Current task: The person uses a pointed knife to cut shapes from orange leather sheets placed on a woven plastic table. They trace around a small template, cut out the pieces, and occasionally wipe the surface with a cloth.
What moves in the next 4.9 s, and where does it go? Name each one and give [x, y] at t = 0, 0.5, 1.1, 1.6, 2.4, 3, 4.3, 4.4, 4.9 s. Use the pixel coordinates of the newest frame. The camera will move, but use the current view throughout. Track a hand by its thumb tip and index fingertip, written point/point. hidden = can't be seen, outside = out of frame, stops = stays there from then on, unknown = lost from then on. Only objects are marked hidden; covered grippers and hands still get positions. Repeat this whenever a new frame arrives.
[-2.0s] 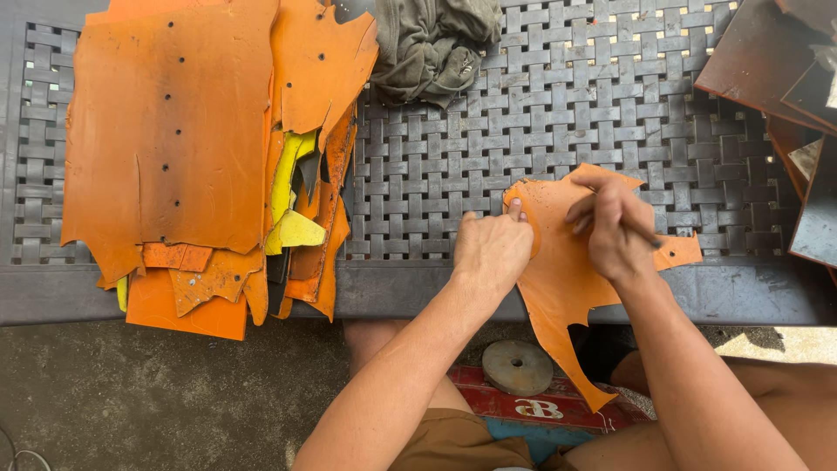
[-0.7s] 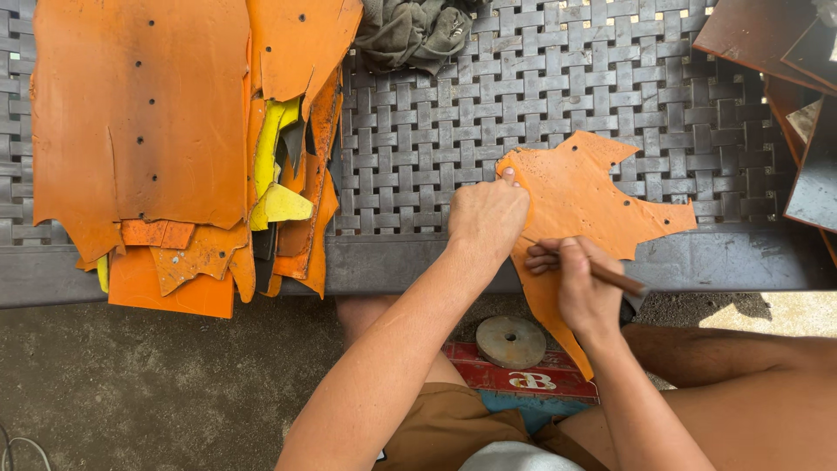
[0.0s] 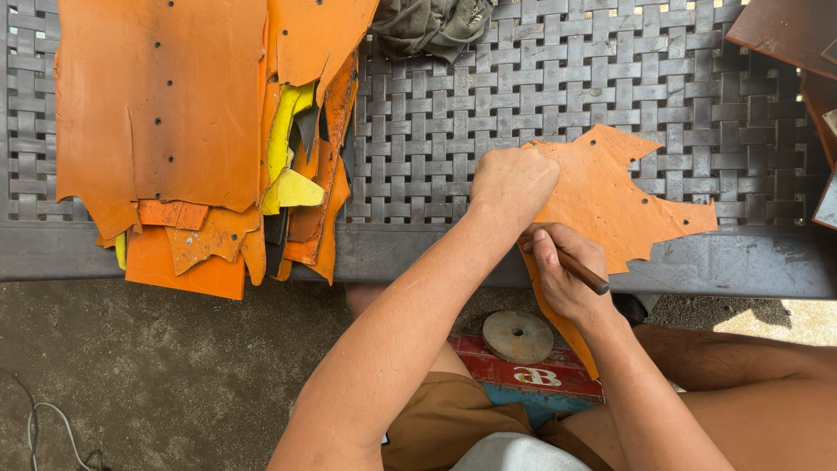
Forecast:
wooden-handled pointed awl: [573, 266] [570, 266] [676, 238] [521, 133] [498, 133] [516, 86] hidden hidden hidden
jagged orange leather sheet: [594, 209] [594, 209] [594, 209] [594, 209] [594, 209] [594, 209] [594, 209] [594, 209] [560, 247]
left hand: [517, 189]/[521, 192] [528, 189]/[529, 192] [538, 205]/[542, 205] [556, 213]/[555, 219] [565, 228]/[550, 225] [548, 217]/[530, 202] [546, 209]/[553, 216] [545, 221]/[546, 217] [518, 196]/[531, 163]
right hand: [537, 232]/[527, 236] [530, 234]/[528, 241] [632, 187]/[619, 194] [487, 155]/[505, 176] [471, 139]/[496, 141] [493, 108]/[508, 130] [644, 189]/[662, 187] [643, 196]/[662, 191] [626, 223]/[646, 209]

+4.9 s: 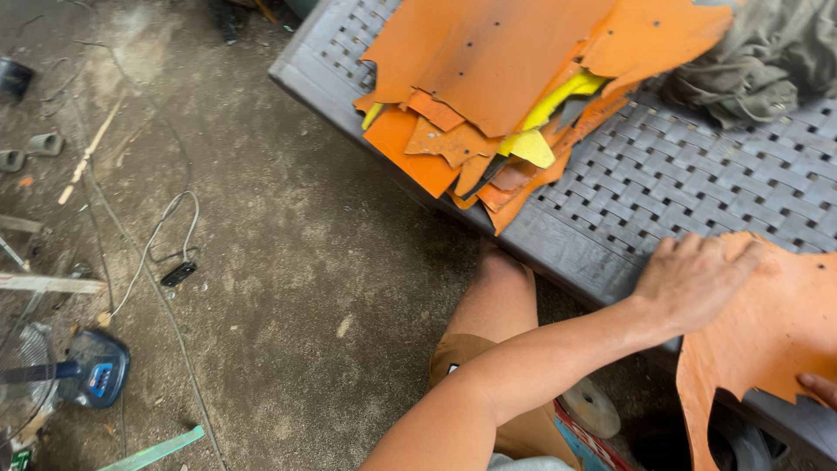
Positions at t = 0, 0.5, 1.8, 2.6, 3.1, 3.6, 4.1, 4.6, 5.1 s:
jagged orange leather sheet: [772, 324] [744, 314] [820, 299] stops
small orange template: [740, 247] [703, 253] [773, 270] [779, 263] [781, 261] [785, 259] stops
left hand: [729, 272]/[757, 254] [690, 278]/[709, 267] [721, 300]/[730, 275] [721, 303]/[730, 274] [722, 302]/[731, 272] [722, 301]/[732, 271] [705, 288]/[736, 273] [704, 288]/[734, 273] [721, 303]/[730, 273]
right hand: [770, 367]/[792, 370] [772, 369]/[823, 357] [714, 321]/[754, 284] stops

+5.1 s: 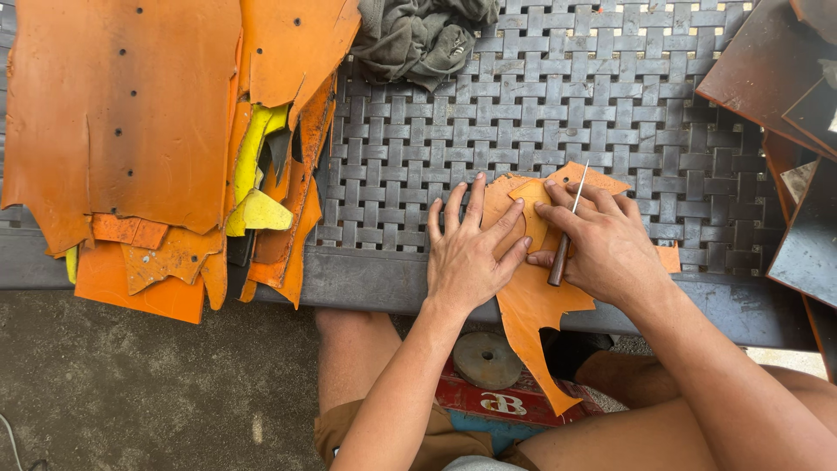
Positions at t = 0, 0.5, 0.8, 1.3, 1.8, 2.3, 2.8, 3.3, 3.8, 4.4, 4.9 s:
wooden-handled pointed awl: [566, 230] [593, 174] [610, 139] [599, 143] [599, 173] [609, 310] [545, 317] [611, 305] [531, 174] [511, 179] [544, 130]
left hand: [528, 243]/[522, 208] [508, 237]/[525, 209] [508, 235]/[522, 206] [503, 234]/[524, 203] [507, 234]/[519, 198] [520, 224]/[517, 231] [548, 212]/[549, 215] [542, 227]/[544, 223] [577, 261]/[562, 253] [576, 266]/[565, 253] [553, 257]/[544, 233]
right hand: [532, 261]/[542, 209] [567, 193]/[560, 183] [576, 126]/[564, 160] [563, 132]/[554, 163] [562, 151]/[554, 176] [573, 266]/[557, 270] [523, 289]/[530, 277] [591, 268]/[586, 255] [492, 188]/[516, 205] [488, 200]/[511, 204] [510, 135]/[515, 157]

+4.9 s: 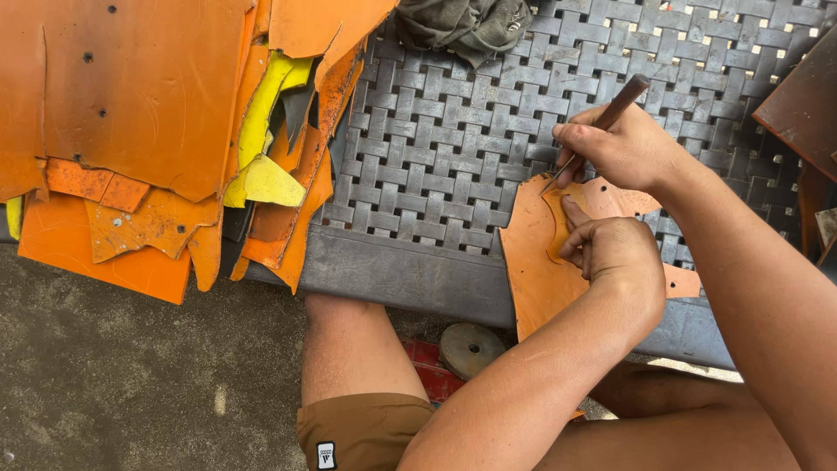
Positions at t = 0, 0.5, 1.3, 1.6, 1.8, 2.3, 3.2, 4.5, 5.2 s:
wooden-handled pointed awl: [599, 127] [622, 114] [687, 289] [690, 287] [655, 289] [641, 291] [622, 281] [623, 282] [649, 243]
jagged orange leather sheet: [556, 262] [556, 262] [581, 249] [576, 251] [570, 247] [566, 268] stops
small orange template: [558, 222] [558, 222] [545, 275] [563, 264] [565, 258] [618, 251] [605, 241] [599, 240] [602, 219]
left hand: [579, 262]/[571, 236] [585, 255]/[573, 237] [500, 260]/[511, 244] [517, 254]/[530, 222] [547, 278]/[544, 229] [569, 262]/[601, 236] [576, 256]/[578, 222] [546, 239]/[580, 227] [574, 248]/[579, 220]
right hand: [561, 127]/[559, 151] [593, 122]/[609, 143] [650, 290]/[677, 264] [667, 269]/[666, 262] [625, 276]/[634, 260] [603, 303]/[619, 258] [591, 284]/[603, 253] [590, 284]/[600, 255] [608, 268]/[613, 238]

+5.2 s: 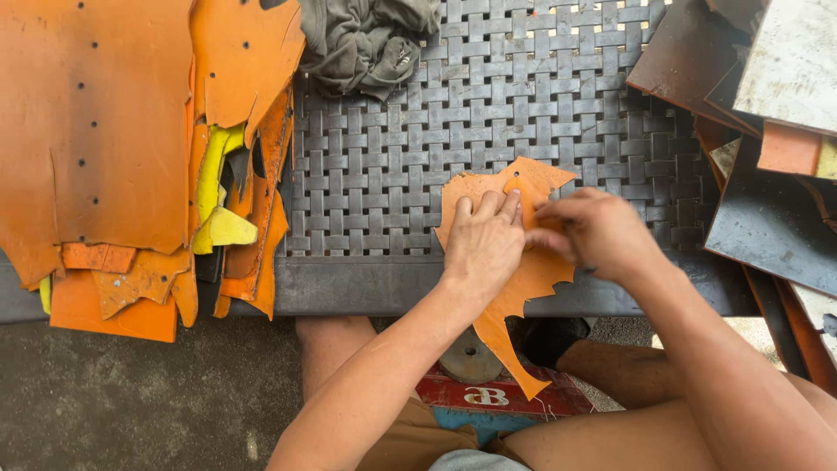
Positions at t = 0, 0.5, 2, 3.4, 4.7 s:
wooden-handled pointed awl: [571, 211] [583, 186] [557, 300] [510, 179] [515, 126]
small orange template: [522, 199] [513, 217] stops
left hand: [509, 229]/[512, 206] [502, 233]/[498, 233] [518, 223]/[522, 224] [555, 261]/[544, 248] [543, 248]/[530, 240]
right hand: [536, 239]/[540, 214] [554, 171]/[540, 185] [520, 265]/[522, 271] [480, 194]/[497, 219] [487, 138]/[510, 163]

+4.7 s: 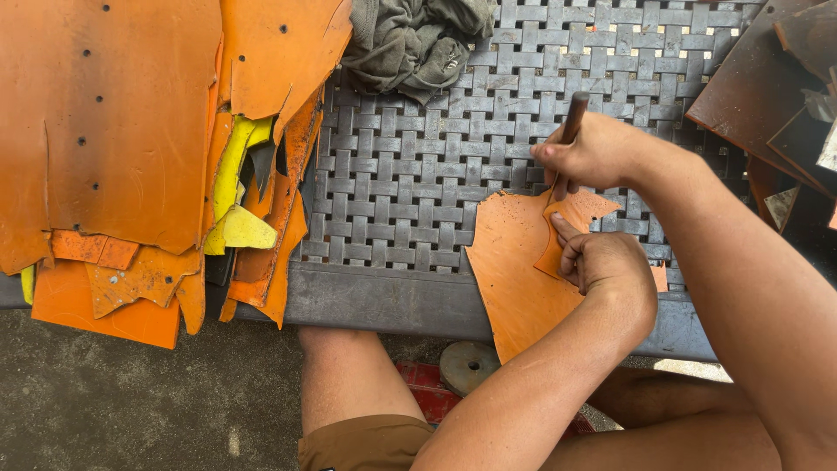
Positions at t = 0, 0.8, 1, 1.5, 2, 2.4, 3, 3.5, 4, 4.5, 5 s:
wooden-handled pointed awl: [568, 141] [656, 329] [635, 314] [628, 309] [592, 320] [570, 316] [563, 315] [563, 317] [569, 313] [584, 231] [596, 288]
jagged orange leather sheet: [536, 262] [542, 263] [535, 255] [538, 254] [553, 236] stops
small orange template: [556, 238] [519, 290] [517, 291] [531, 340] [530, 311] [524, 313] [521, 306] [520, 306] [522, 288] [518, 282] [518, 282]
left hand: [580, 273]/[566, 262] [507, 318]/[491, 281] [504, 316]/[487, 274] [484, 309]/[498, 301] [519, 332]/[512, 283] [511, 329]/[515, 288] [512, 328]/[514, 289] [494, 318]/[517, 291] [503, 320]/[512, 285] [496, 322]/[507, 286] [499, 322]/[498, 293]
right hand: [535, 151]/[554, 179] [623, 334]/[645, 307] [602, 328]/[632, 295] [592, 334]/[621, 288] [563, 326]/[560, 288] [534, 348]/[534, 291] [531, 338]/[527, 289] [533, 341]/[528, 293] [538, 332]/[537, 289] [556, 216]/[545, 241] [558, 264]/[548, 277]

